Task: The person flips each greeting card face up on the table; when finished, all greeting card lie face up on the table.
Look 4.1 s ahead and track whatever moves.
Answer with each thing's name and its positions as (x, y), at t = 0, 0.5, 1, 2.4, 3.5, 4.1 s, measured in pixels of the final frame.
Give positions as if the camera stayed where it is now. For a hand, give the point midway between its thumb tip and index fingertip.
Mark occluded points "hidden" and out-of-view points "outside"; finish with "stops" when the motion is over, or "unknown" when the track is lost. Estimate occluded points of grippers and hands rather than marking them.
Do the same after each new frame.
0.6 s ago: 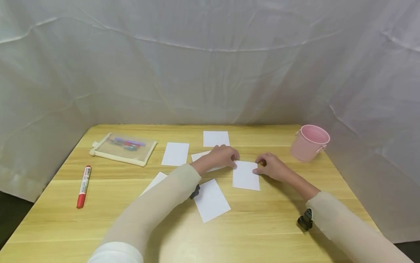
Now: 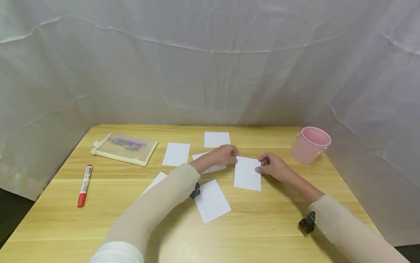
white greeting card with red calligraphy: (248, 174) (240, 172) (227, 176) (230, 177) (231, 152) (249, 157)
left hand: (239, 158) (235, 153) (225, 155) (225, 152) (217, 156) (235, 149)
right hand: (259, 165) (254, 161) (245, 166) (228, 158) (247, 142) (257, 145)

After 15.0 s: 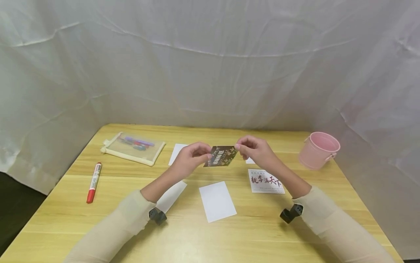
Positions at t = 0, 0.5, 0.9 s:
left hand: (213, 154) (220, 148) (214, 146)
right hand: (237, 147) (227, 146) (236, 140)

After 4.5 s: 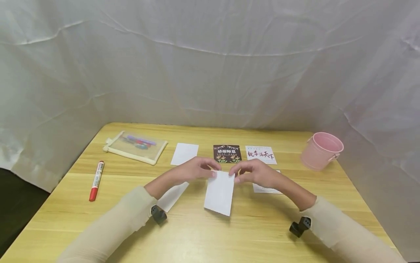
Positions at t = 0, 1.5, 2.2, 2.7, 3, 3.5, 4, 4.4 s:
white greeting card with red calligraphy: (220, 192) (229, 185) (222, 172) (223, 179) (228, 173) (230, 178) stops
left hand: (220, 171) (223, 168) (210, 166) (220, 165) (214, 165) (220, 168) (221, 169) (208, 155)
right hand: (233, 178) (225, 168) (240, 160) (231, 163) (239, 160) (242, 168) (242, 170) (231, 160)

